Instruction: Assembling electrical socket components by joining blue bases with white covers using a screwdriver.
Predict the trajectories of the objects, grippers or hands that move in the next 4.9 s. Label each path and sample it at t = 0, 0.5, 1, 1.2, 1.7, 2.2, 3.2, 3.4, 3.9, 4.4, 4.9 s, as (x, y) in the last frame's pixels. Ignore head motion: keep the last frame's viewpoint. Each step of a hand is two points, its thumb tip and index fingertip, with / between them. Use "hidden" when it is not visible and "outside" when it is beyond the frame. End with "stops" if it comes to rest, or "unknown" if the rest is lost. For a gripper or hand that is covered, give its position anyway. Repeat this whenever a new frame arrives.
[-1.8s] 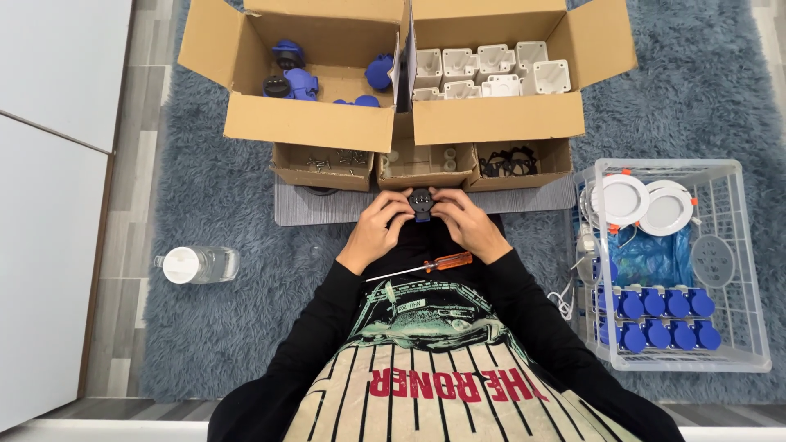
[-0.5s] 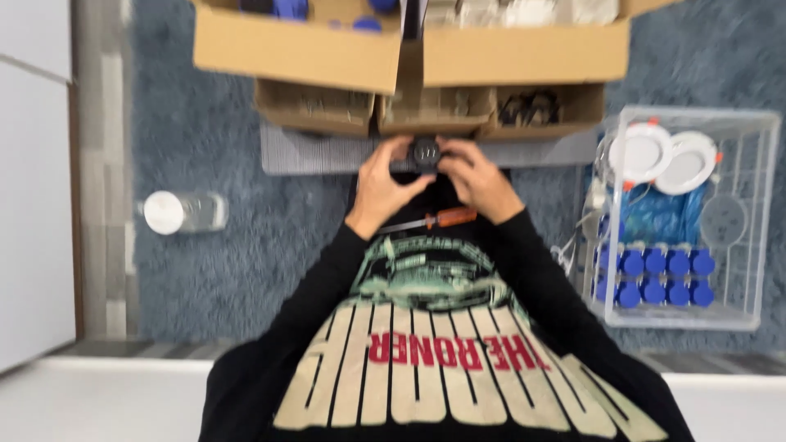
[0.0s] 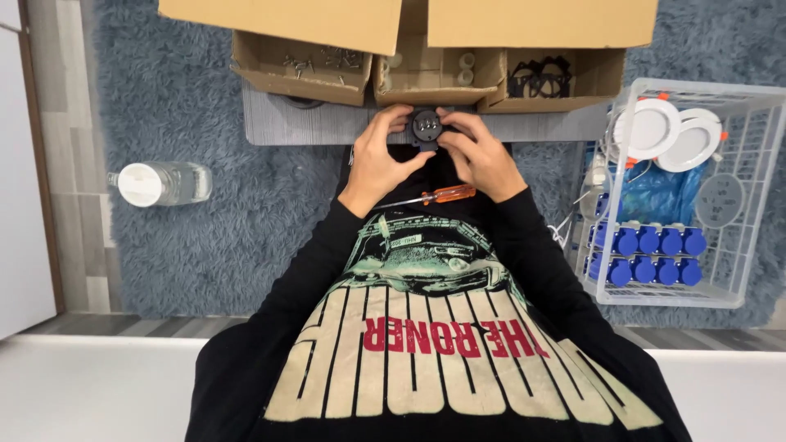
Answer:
blue socket with black terminal core: (425, 128) (428, 131) (431, 128) (429, 132) (402, 144) (382, 134) (419, 150) (417, 149) (412, 151) (405, 153) (404, 155)
white square socket housing: outside outside outside outside (519, 105) (428, 146) (438, 146) (439, 148) (435, 150) (424, 145) (415, 142)
left hand: (432, 152)/(408, 108) (429, 159)/(413, 111) (432, 158)/(415, 108) (433, 158)/(418, 111) (411, 174)/(384, 121) (386, 151)/(379, 111) (441, 163)/(426, 120) (430, 170)/(425, 124) (423, 165)/(422, 129) (415, 158)/(411, 117) (420, 161)/(409, 120)
right hand: (444, 138)/(439, 137) outside outside outside (491, 148)/(531, 81) (425, 170)/(431, 119) (420, 162)/(426, 122) (422, 164)/(427, 123) (419, 165)/(423, 125) (416, 169)/(417, 134) (415, 170)/(413, 136)

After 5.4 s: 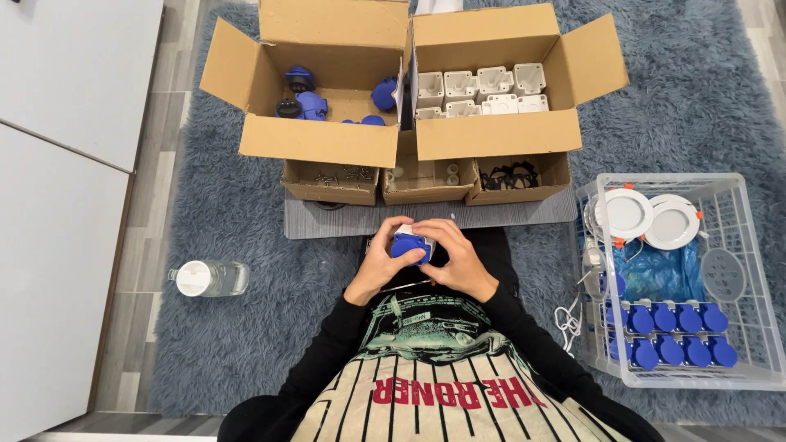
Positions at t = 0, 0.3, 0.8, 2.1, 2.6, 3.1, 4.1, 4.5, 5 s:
blue socket with black terminal core: (410, 248) (407, 248) (406, 250) (405, 249) (405, 250) (406, 250) (405, 248) (386, 242) (382, 235)
left hand: (425, 254)/(412, 220) (426, 253)/(416, 225) (425, 253)/(413, 229) (430, 260)/(413, 231) (430, 261)/(412, 231) (431, 261)/(413, 231) (431, 258)/(413, 229) (394, 227)/(402, 218) (373, 216)/(396, 211)
right hand: (419, 258)/(413, 231) (416, 260)/(411, 232) (408, 266)/(410, 234) (408, 265)/(408, 235) (408, 265)/(408, 234) (408, 265)/(408, 234) (412, 265)/(409, 233) (429, 189)/(420, 185) (392, 184)/(399, 189)

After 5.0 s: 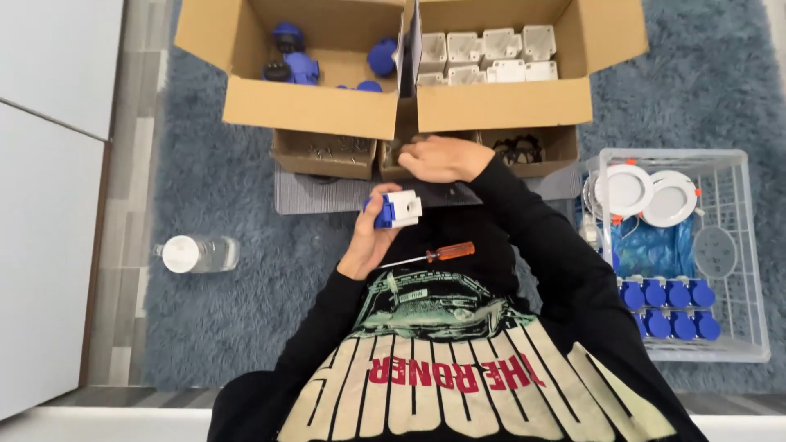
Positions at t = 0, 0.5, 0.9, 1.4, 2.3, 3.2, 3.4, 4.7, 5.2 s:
blue socket with black terminal core: (383, 211) (384, 216) (382, 216) (392, 219) (420, 232) (415, 216) (422, 213) (414, 198) (425, 198)
white square socket housing: (404, 209) (408, 213) (406, 214) (411, 214) (423, 212) (418, 219) (423, 216) (412, 206) (424, 211)
orange-handled screwdriver: (432, 255) (432, 255) (432, 255) (432, 255) (432, 255) (438, 269) (438, 268) (327, 155) (416, 148)
small translucent plug: hidden hidden (435, 154) (424, 214) hidden hidden hidden hidden hidden
left hand: (375, 192)/(399, 187) (382, 197)/(401, 193) (381, 196)/(399, 192) (402, 203)/(407, 195) (446, 232)/(422, 197) (431, 236)/(417, 197) (436, 230)/(421, 194) (428, 209)/(408, 180) (363, 177)/(345, 156)
right hand: (394, 157)/(400, 163) (390, 156)/(406, 159) (430, 163)/(417, 149) (427, 226)/(425, 212) (447, 210)/(441, 215) (452, 266)/(446, 254) (454, 265)/(450, 252) (385, 161)/(390, 153) (445, 154)/(465, 141)

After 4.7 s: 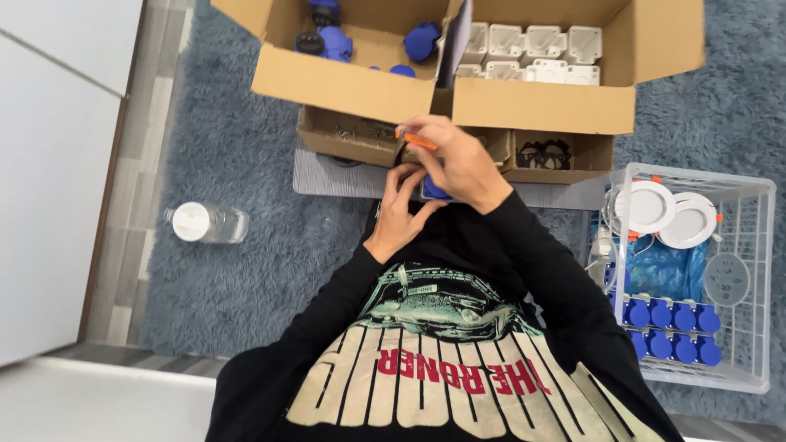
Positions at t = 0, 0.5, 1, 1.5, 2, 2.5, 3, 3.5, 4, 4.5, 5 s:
blue socket with black terminal core: (434, 188) (450, 190) (450, 190) (450, 190) (450, 190) (450, 190) (446, 184) (443, 188) (440, 190) stops
white square socket housing: (431, 195) (447, 203) (447, 203) (447, 203) (447, 203) (447, 203) (442, 195) (439, 201) (437, 204) stops
orange-handled screwdriver: (407, 136) (465, 138) (497, 150) (510, 162) (519, 172) (518, 176) (576, 145) (525, 140) (501, 146) (501, 147) (508, 154)
small metal screw: hidden (370, 121) (376, 130) (374, 144) (372, 149) (389, 166) (491, 170) (463, 174) hidden hidden hidden
left hand: (444, 200)/(428, 168) (386, 161)/(371, 136) (371, 136)/(372, 119) (372, 145)/(373, 139) (364, 149)/(357, 149) (388, 166)/(378, 166) (443, 204)/(431, 175) (455, 212)/(443, 186) (450, 205)/(441, 190) stops
right hand: (411, 146)/(418, 139) (477, 146)/(500, 135) (526, 152)/(548, 145) (544, 161)/(565, 153) (551, 172)/(573, 164) (542, 180)/(573, 164) (603, 133)/(680, 101) (520, 137)/(559, 92) (493, 153)/(497, 98) (461, 145)/(492, 87) (470, 151)/(485, 100)

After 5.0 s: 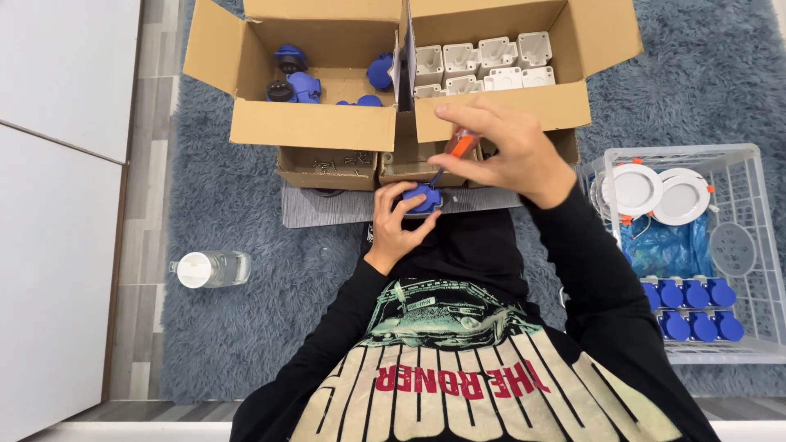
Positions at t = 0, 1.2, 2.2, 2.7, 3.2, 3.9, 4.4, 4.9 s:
right hand: (436, 156)/(436, 108) (425, 155)/(445, 107) (429, 156)/(440, 111) (439, 160)/(436, 110) (444, 160)/(433, 101) (424, 148)/(442, 97) (461, 168)/(430, 115) (420, 159)/(437, 114)

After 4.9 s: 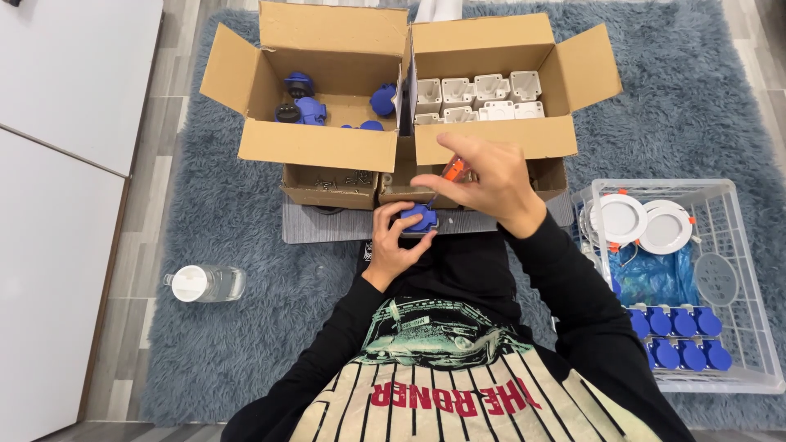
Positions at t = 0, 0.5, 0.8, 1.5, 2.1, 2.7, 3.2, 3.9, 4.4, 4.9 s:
orange-handled screwdriver: (448, 177) (446, 185) (447, 183) (384, 181) (387, 178) (451, 173) (457, 177) (487, 198) (493, 207) (528, 196)
small metal screw: hidden hidden hidden hidden hidden (363, 175) (363, 177) (379, 194) (387, 205) (429, 226)
left hand: (434, 231)/(421, 218) (436, 231)/(423, 218) (438, 232)/(426, 217) (439, 231)/(428, 215) (441, 231)/(428, 217) (366, 191)/(348, 175) (362, 178)/(364, 170) (376, 199)/(376, 193) (381, 205)/(383, 200) (427, 234)/(425, 226)
right hand: (420, 179)/(437, 137) (456, 194)/(437, 154) (446, 180)/(458, 130) (393, 192)/(398, 177) (393, 187)/(397, 170) (479, 178)/(512, 160) (484, 182)/(517, 165) (527, 203)/(560, 189) (531, 209)/(563, 192) (565, 185)/(625, 155)

